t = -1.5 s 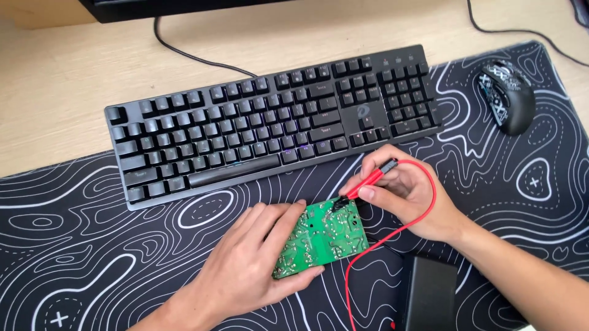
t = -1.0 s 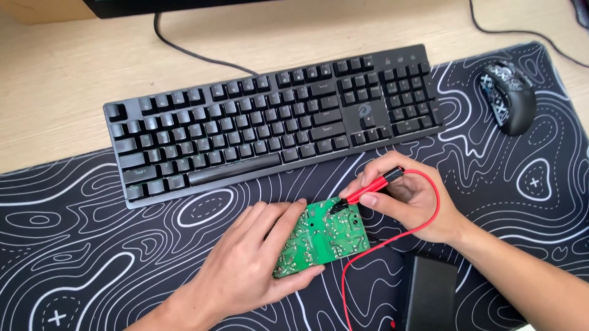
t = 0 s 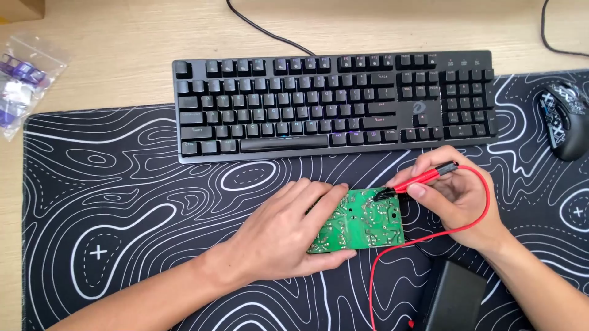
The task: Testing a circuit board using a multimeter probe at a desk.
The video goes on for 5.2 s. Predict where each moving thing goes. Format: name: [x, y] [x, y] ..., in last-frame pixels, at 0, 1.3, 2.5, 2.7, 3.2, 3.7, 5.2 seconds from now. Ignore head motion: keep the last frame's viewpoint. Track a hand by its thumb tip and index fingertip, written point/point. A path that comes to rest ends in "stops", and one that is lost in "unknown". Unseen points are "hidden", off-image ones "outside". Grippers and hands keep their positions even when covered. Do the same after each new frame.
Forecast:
red multimeter probe: [418, 180] [417, 179] [426, 185] [416, 210] [392, 214] [392, 214] [392, 208]
left hand: [354, 254]/[345, 189] [355, 253]/[347, 187] [332, 261]/[341, 180] [332, 259]/[340, 184] [336, 256]/[338, 184] stops
right hand: [411, 187]/[415, 176] [410, 187]/[412, 175] [415, 194]/[425, 183] [408, 215]/[410, 201] [395, 224]/[385, 210] [396, 225]/[385, 210] [398, 220]/[386, 206]

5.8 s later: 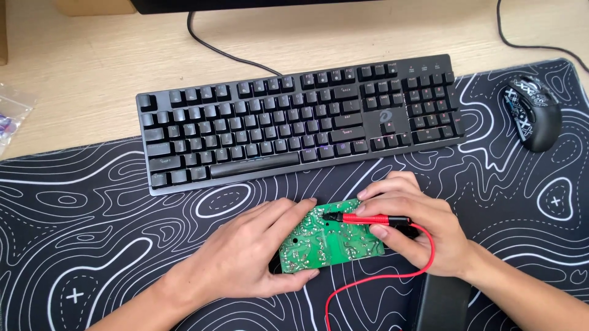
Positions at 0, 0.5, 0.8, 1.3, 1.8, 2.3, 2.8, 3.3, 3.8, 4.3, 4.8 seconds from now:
right hand: [373, 230]/[362, 216] [372, 227]/[359, 211] [371, 227]/[358, 211] [374, 224]/[360, 209] [373, 225]/[359, 209] [376, 222]/[357, 207] [381, 221]/[359, 208] [380, 223]/[359, 209] [377, 227]/[356, 210] stops

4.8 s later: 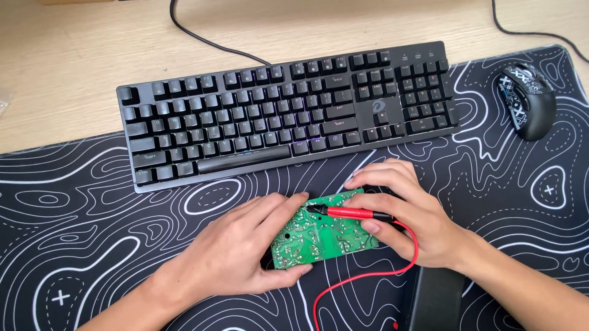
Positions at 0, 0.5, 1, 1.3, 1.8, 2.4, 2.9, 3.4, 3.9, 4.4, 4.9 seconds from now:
red multimeter probe: [351, 212] [350, 212] [356, 207] [353, 208] [351, 207] [350, 208] [350, 203] [341, 200] [349, 200] [352, 203] [354, 210]
right hand: [367, 224]/[348, 208] [367, 222]/[345, 206] [372, 213]/[349, 202] [371, 214]/[349, 201] [369, 214]/[347, 200] [367, 215]/[345, 200] [368, 208]/[349, 196] [330, 215]/[323, 195] [342, 209]/[329, 197] [346, 213]/[332, 201] [344, 217]/[331, 207]

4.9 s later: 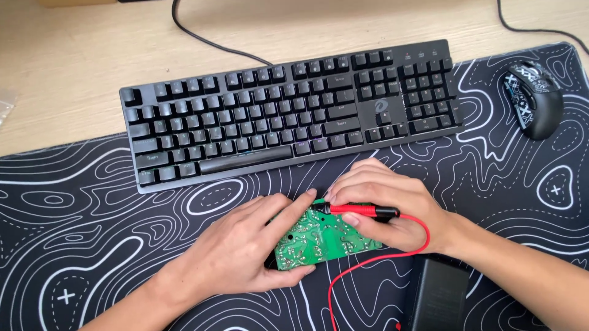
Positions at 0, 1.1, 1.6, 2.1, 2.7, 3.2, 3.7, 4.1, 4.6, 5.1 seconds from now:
red multimeter probe: [355, 211] [361, 206] [358, 214] [356, 234] [351, 235] [356, 227] [357, 225] [358, 227] [357, 227] [356, 242]
left hand: [313, 268]/[311, 193] [313, 269]/[306, 206] [312, 269]/[306, 205] [312, 269]/[310, 206] [313, 270]/[309, 205] [313, 269]/[310, 206] [313, 269]/[306, 198] stops
right hand: [345, 218]/[332, 207] [351, 214]/[338, 203] [347, 219]/[334, 208] [341, 236]/[334, 221] [336, 249]/[332, 225] [346, 237]/[329, 214] [350, 230]/[331, 214] [349, 233]/[331, 217] [348, 233]/[331, 218] [344, 240]/[330, 221]

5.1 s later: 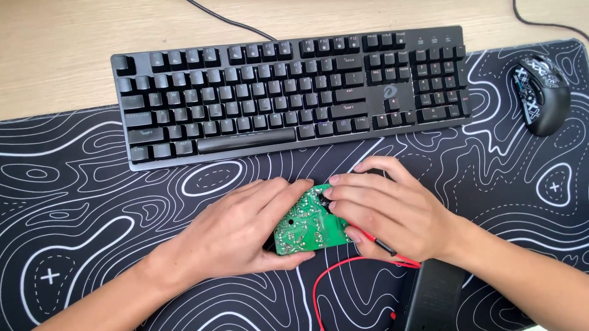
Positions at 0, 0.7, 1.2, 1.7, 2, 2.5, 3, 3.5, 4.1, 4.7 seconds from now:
red multimeter probe: [361, 231] [361, 220] [362, 226] [361, 222] [362, 213] [368, 213] [365, 213] [363, 214] [368, 211] [368, 220]
right hand: [348, 228]/[334, 208] [350, 224]/[334, 209] [347, 218]/[323, 201] [351, 219]/[323, 200] [353, 210]/[324, 199] [359, 211]/[330, 198] [353, 212]/[326, 201] [344, 216]/[325, 197] [348, 213]/[332, 197] [344, 222]/[332, 207]

